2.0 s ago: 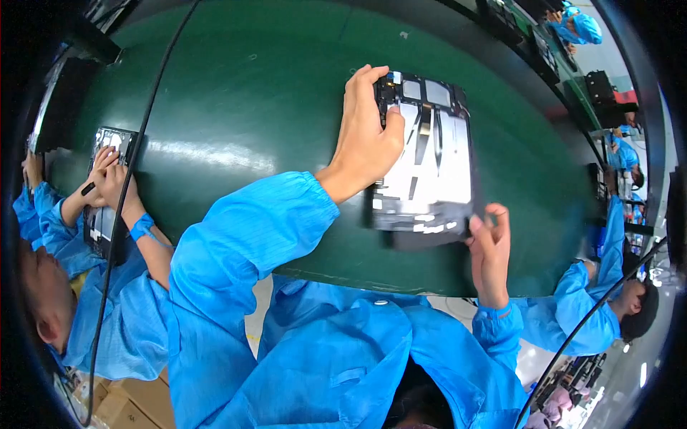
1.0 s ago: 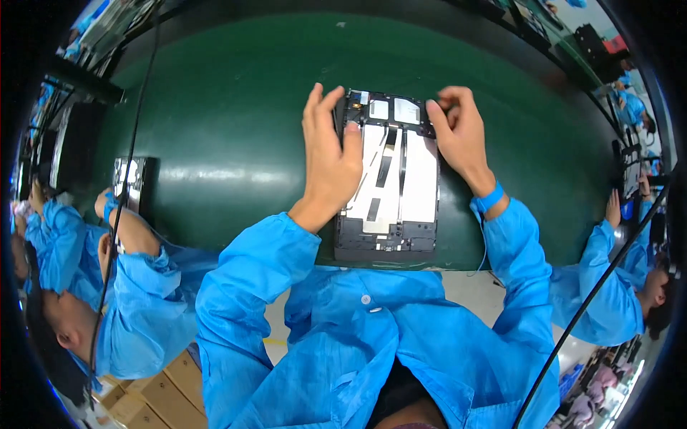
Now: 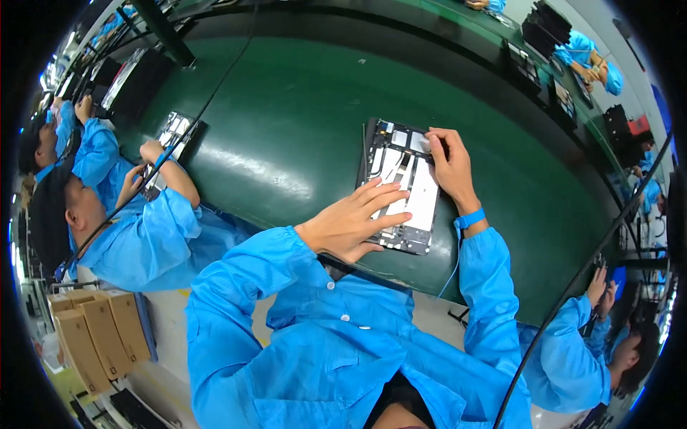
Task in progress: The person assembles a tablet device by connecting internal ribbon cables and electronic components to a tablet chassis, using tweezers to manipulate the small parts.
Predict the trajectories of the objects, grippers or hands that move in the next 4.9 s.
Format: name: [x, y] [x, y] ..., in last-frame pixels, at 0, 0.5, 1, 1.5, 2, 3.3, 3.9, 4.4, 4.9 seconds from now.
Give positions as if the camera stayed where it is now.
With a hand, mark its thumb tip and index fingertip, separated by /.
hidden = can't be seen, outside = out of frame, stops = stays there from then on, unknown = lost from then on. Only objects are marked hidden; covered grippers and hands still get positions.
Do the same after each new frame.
open tablet chassis with attached cables: [399, 187] [404, 190] [396, 199] [384, 211] [381, 210] [384, 207] stops
left hand: [376, 249]/[412, 217] [365, 98]/[376, 92] [355, 150]/[376, 127] [341, 182]/[381, 146] [337, 185]/[381, 148] [343, 183]/[385, 153] [348, 183]/[371, 174] [341, 187]/[355, 181] [330, 176]/[344, 169]
right hand: [431, 136]/[428, 133] [440, 140]/[445, 127] [428, 149]/[430, 129] [417, 161]/[405, 131] [419, 163]/[417, 156] [412, 197]/[414, 190] [411, 190]/[413, 186] [411, 203]/[416, 199] [413, 221]/[418, 213]

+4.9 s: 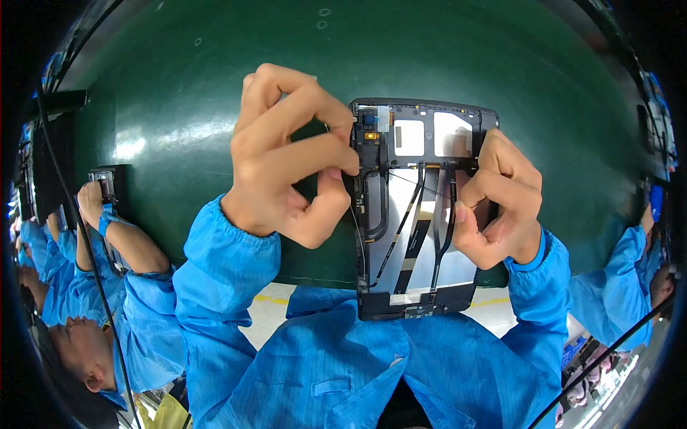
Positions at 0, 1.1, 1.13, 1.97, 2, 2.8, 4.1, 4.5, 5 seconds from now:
open tablet chassis with attached cables: [421, 209] [424, 202] [424, 202] [425, 206] [425, 207] [427, 212] [420, 210] [424, 232] [432, 213]
left hand: [318, 185]/[338, 164] [361, 204]/[367, 170] [361, 205]/[368, 170] [341, 208]/[384, 187] [338, 208]/[380, 187] [382, 197]/[421, 189] [445, 212]/[463, 172] [475, 255]/[457, 224] [471, 229]/[472, 183]
right hand: [469, 214]/[479, 206] [480, 216]/[499, 204] [480, 216]/[499, 204] [471, 204]/[490, 197] [471, 202]/[489, 197] [483, 171]/[497, 172] [490, 182]/[508, 177] [499, 216]/[517, 210] [506, 182]/[522, 178]

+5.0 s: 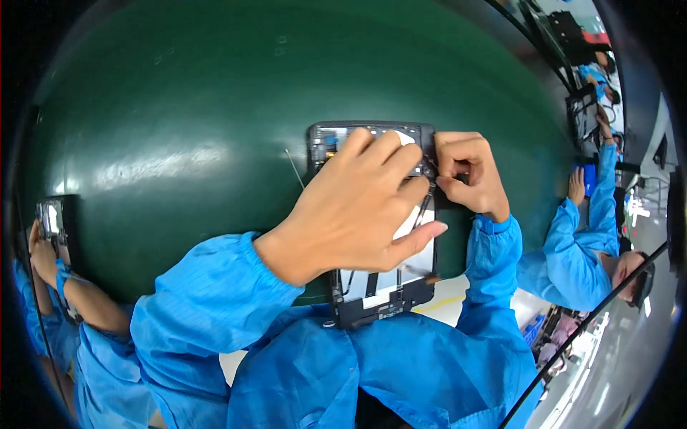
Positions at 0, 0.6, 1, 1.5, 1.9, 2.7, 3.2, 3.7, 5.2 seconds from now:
open tablet chassis with attached cables: [378, 223] [377, 215] [380, 209] [371, 212] [374, 212] [372, 224] stops
left hand: [420, 230]/[414, 189] [417, 252]/[417, 187] [427, 255]/[417, 184] unknown
right hand: [443, 184]/[457, 178] [442, 185]/[454, 178] [447, 188]/[459, 179] [443, 190]/[458, 182] [445, 192]/[460, 183] [440, 203]/[456, 197] [440, 205]/[456, 199] [442, 198]/[453, 191] [417, 169]/[421, 164]

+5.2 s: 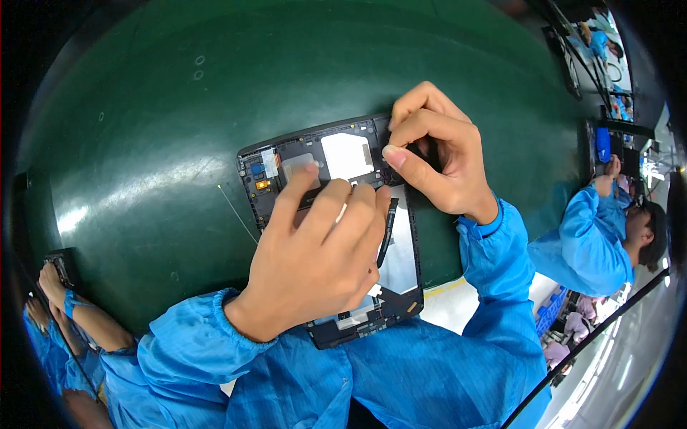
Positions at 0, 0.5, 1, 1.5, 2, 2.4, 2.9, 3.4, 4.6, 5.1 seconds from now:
open tablet chassis with attached cables: [339, 230] [335, 233] [338, 236] [338, 236] [336, 233] [337, 235] [337, 234] [337, 235] [348, 249] [350, 247]
left hand: [364, 255]/[368, 202] [360, 253]/[363, 230] [357, 255]/[371, 225] [344, 265]/[355, 240] [348, 259]/[354, 241] [349, 260]/[355, 239] [348, 257]/[364, 230] [346, 256]/[367, 226] [368, 253]/[372, 236] [364, 256]/[370, 241]
right hand: [387, 159]/[393, 151] [377, 154]/[381, 148] [367, 151]/[371, 148] [414, 169]/[411, 170] [403, 194]/[412, 185] [403, 185]/[411, 183] [404, 182]/[410, 180] [404, 180]/[406, 173] [350, 188]/[353, 174] [349, 184]/[350, 169]

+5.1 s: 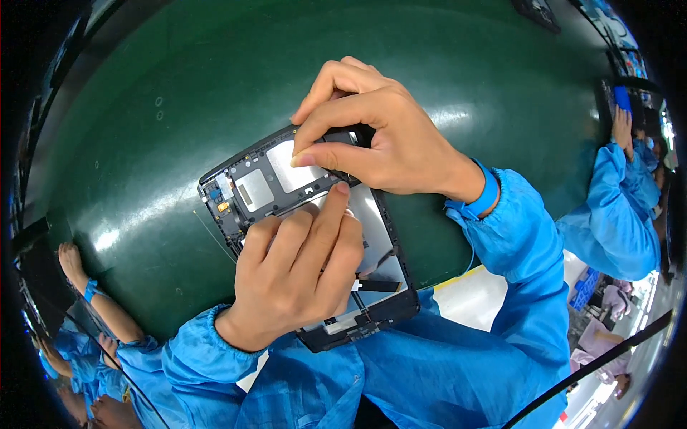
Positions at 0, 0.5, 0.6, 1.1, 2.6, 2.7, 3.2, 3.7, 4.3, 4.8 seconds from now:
open tablet chassis with attached cables: [316, 233] [314, 231] [314, 231] [312, 250] [312, 254] [312, 252] [318, 250] [316, 255] [301, 272] [293, 286]
left hand: [335, 243]/[341, 226] [337, 262]/[334, 237] [333, 266]/[332, 236] [302, 244]/[305, 210] [227, 272]/[230, 247] [226, 272]/[230, 244] [229, 272]/[237, 241] [228, 273]/[235, 247] [247, 293]/[255, 279] [291, 324]/[291, 314]
right hand: [306, 166]/[307, 151] [298, 162]/[298, 146] [298, 161]/[298, 144] [298, 149]/[295, 136] [262, 215]/[211, 234] [267, 209]/[213, 229] [263, 206]/[217, 217] [253, 219]/[244, 205] [242, 229]/[235, 222] [232, 318]/[260, 292]

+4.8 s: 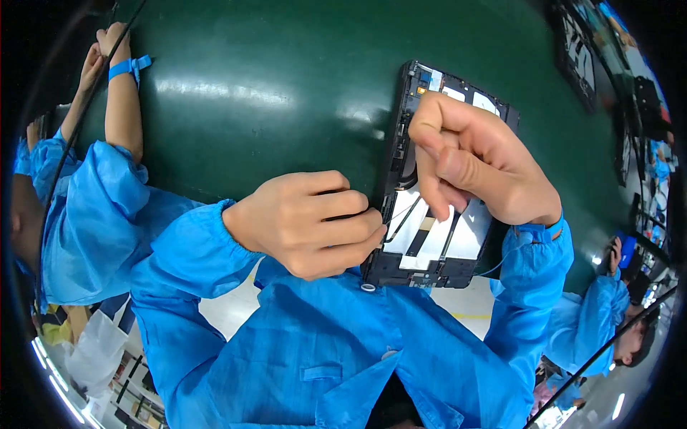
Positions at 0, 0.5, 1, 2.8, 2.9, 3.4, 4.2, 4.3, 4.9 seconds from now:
left hand: [349, 240]/[368, 227] [355, 240]/[377, 222] [353, 219]/[373, 214] [356, 191]/[381, 181] [360, 189]/[386, 176] [365, 193]/[392, 171] [372, 170]/[399, 155] [372, 163]/[400, 148] [361, 135]/[404, 118]
right hand: [438, 155]/[433, 164] [405, 147]/[417, 152] [398, 143]/[411, 152] [402, 130]/[410, 138] [413, 111]/[429, 117] [434, 112]/[448, 106] [430, 112]/[441, 101] [430, 111]/[441, 100] [425, 109]/[438, 103]

